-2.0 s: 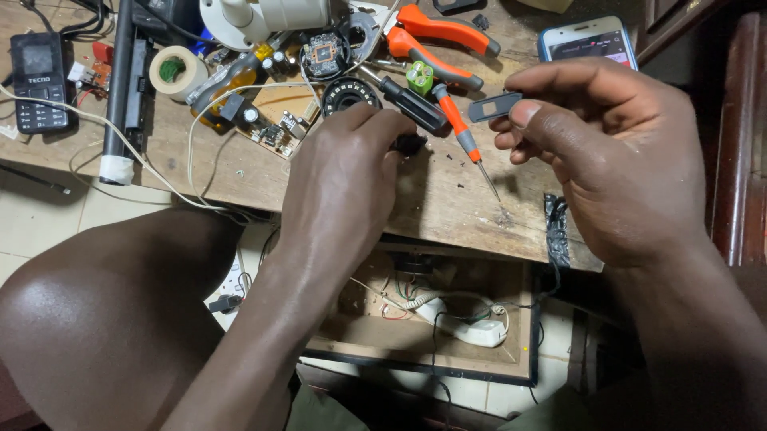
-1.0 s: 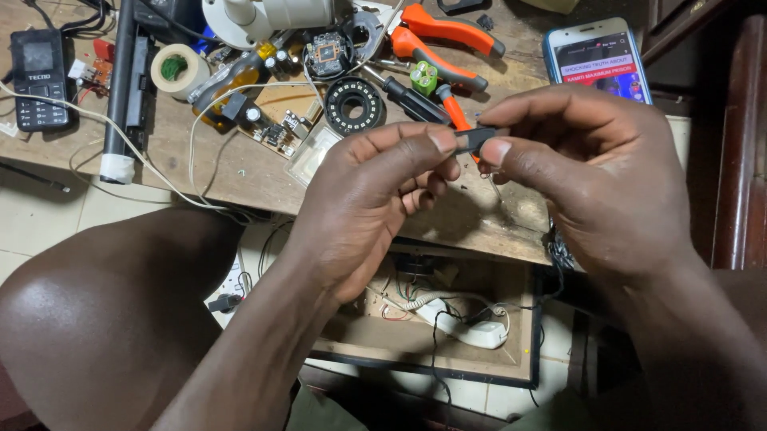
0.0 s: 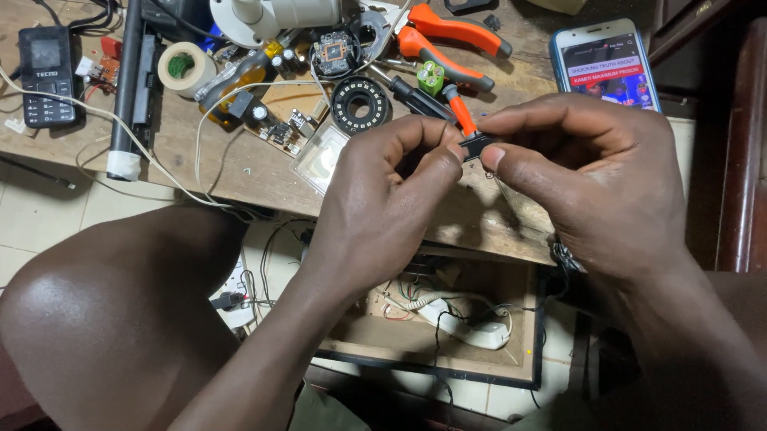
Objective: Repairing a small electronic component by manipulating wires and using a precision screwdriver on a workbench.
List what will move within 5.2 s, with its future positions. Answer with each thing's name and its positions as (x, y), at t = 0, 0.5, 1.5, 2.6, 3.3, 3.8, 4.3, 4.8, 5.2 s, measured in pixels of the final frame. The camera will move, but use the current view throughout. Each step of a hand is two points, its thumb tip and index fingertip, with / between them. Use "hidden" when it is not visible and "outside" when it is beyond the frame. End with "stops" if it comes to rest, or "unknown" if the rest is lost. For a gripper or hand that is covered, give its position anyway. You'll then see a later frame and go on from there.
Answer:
small black plastic filter module with thin wires: (475, 146) (475, 146) (480, 141) (467, 142) (461, 127) stops
left hand: (456, 144)/(471, 166) (465, 151)/(466, 164) (466, 137)/(467, 168) (451, 143)/(455, 159) (438, 118)/(453, 102) (445, 126)/(454, 104) stops
right hand: (483, 154)/(487, 127) (479, 157)/(489, 128) (482, 151)/(489, 121) (471, 157)/(482, 127) (472, 143)/(491, 118) (478, 132)/(462, 116) (471, 130)/(465, 126) (484, 128)/(472, 126) (478, 125)/(471, 124)

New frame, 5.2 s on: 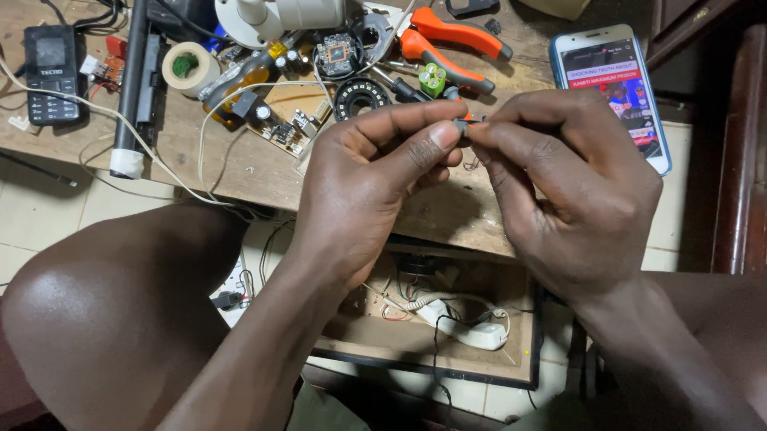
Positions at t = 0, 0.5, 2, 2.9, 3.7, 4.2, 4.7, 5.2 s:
small black plastic filter module with thin wires: (463, 127) (467, 125) (465, 136) (471, 136) (477, 141) stops
left hand: (454, 131)/(462, 107) (458, 138)/(464, 110) (457, 146)/(456, 119) (463, 146)/(464, 137) (473, 152)/(467, 140) stops
right hand: (481, 128)/(475, 128) (492, 127)/(480, 125) (488, 138)/(473, 137) (473, 138)/(499, 119) (488, 135)/(494, 120) (484, 137)/(494, 119) (488, 135)/(493, 124) (488, 135)/(492, 126)

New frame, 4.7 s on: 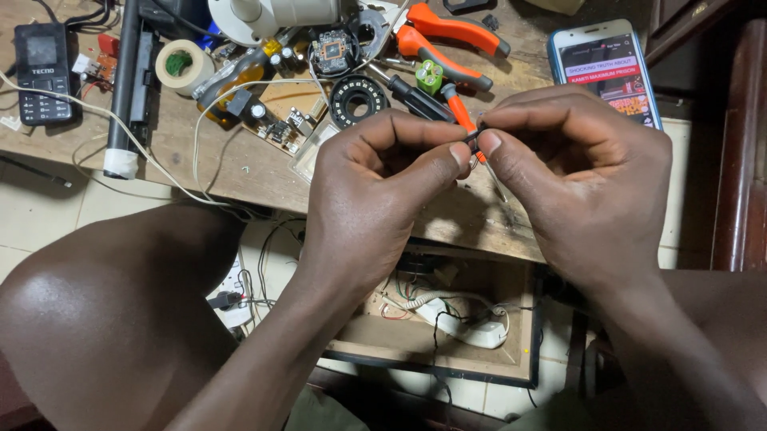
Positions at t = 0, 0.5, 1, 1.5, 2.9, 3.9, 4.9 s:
small black plastic filter module with thin wires: (473, 138) (474, 137) (474, 139) (475, 135) (472, 136) (460, 145) (468, 142)
left hand: (467, 149)/(464, 137) (467, 149)/(464, 139) (468, 153)/(465, 140) (469, 153)/(470, 138) (465, 149)/(462, 139) (451, 155)/(448, 149) (452, 142)/(448, 120)
right hand: (484, 132)/(490, 121) (484, 132)/(489, 122) (487, 133)/(493, 121) (482, 138)/(495, 122) (484, 141)/(491, 123) (473, 143)/(482, 131) (486, 130)/(495, 121)

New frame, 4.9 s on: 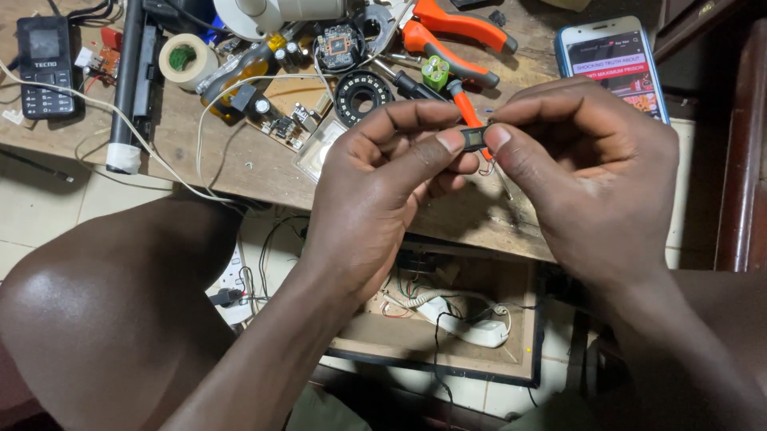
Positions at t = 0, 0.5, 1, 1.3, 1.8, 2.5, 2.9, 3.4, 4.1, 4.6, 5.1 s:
small black plastic filter module with thin wires: (475, 139) (480, 139) (481, 139) (484, 140) (479, 131) (469, 126) (474, 123) (476, 132) (459, 121) (458, 119) (467, 119)
left hand: (459, 139)/(455, 117) (472, 152)/(462, 124) (473, 153)/(464, 131) (476, 152)/(468, 130) (459, 137)/(460, 121) (454, 133)/(459, 111) (448, 127)/(453, 108) (453, 130)/(460, 116) (447, 127)/(456, 96) (450, 126)/(456, 96) (447, 133)/(447, 107)
right hand: (493, 127)/(502, 118) (491, 131)/(508, 116) (497, 136)/(508, 116) (499, 134)/(507, 117) (492, 132)/(499, 109) (479, 128)/(477, 120) (478, 130)/(499, 94) (473, 133)/(494, 112) (456, 156)/(466, 122) (465, 144)/(466, 119) (479, 128)/(503, 102)

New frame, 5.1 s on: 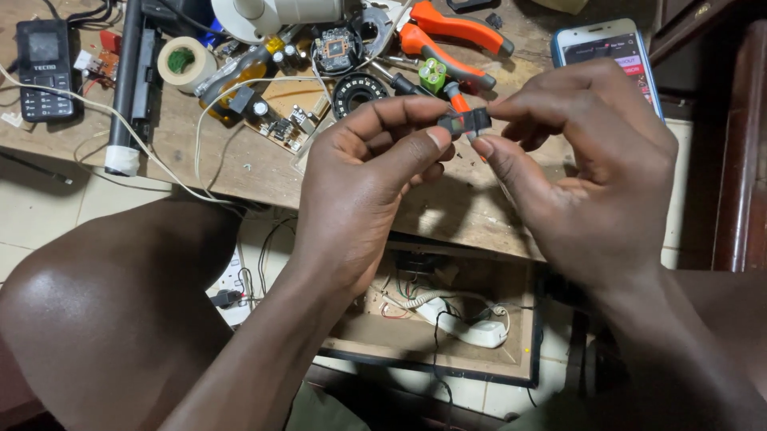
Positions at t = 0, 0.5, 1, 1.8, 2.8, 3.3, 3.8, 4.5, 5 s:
small black plastic filter module with thin wires: (465, 121) (467, 121) (467, 126) (462, 137) (461, 140) (462, 142) (457, 141) (466, 144) (473, 134)
left hand: (445, 135)/(445, 109) (452, 141)/(446, 113) (449, 135)/(445, 121) (443, 137)/(450, 132) (450, 131)/(456, 123) (451, 135)/(451, 107) (447, 137)/(454, 110) (456, 137)/(456, 111) (460, 139)/(470, 121)
right hand: (476, 130)/(500, 105) (486, 123)/(499, 111) (481, 133)/(499, 118) (469, 144)/(487, 130) (482, 136)/(488, 139) (484, 130)/(483, 136) (483, 133)/(484, 120) (486, 132)/(495, 116) (474, 137)/(496, 122)

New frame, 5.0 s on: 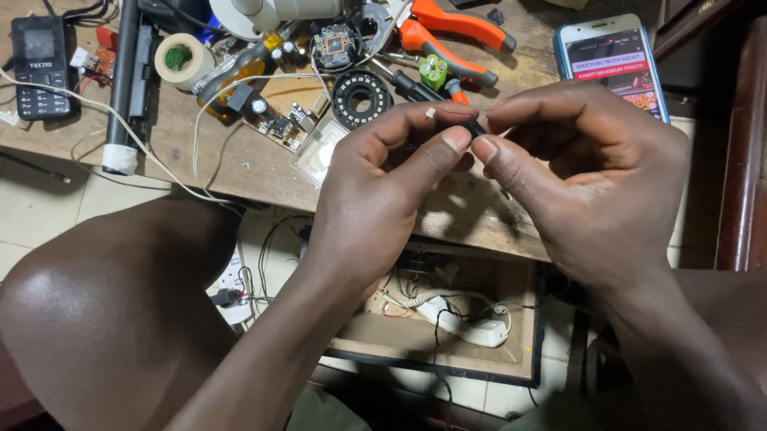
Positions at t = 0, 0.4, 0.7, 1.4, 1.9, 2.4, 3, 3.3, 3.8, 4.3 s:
left hand: (460, 136)/(471, 118) (461, 133)/(461, 113) (466, 134)/(474, 118) (462, 134)/(469, 107) (467, 142)/(460, 111) (464, 142)/(460, 115) (469, 143)/(467, 121) (461, 143)/(459, 126) (467, 152)/(465, 137) (469, 154)/(467, 135)
right hand: (475, 134)/(497, 118) (472, 134)/(499, 115) (476, 129)/(504, 118) (487, 129)/(504, 114) (479, 134)/(491, 133) (475, 137)/(489, 138) (480, 139)/(498, 136) (474, 140)/(485, 136) (482, 146)/(481, 145) (479, 148)/(498, 146)

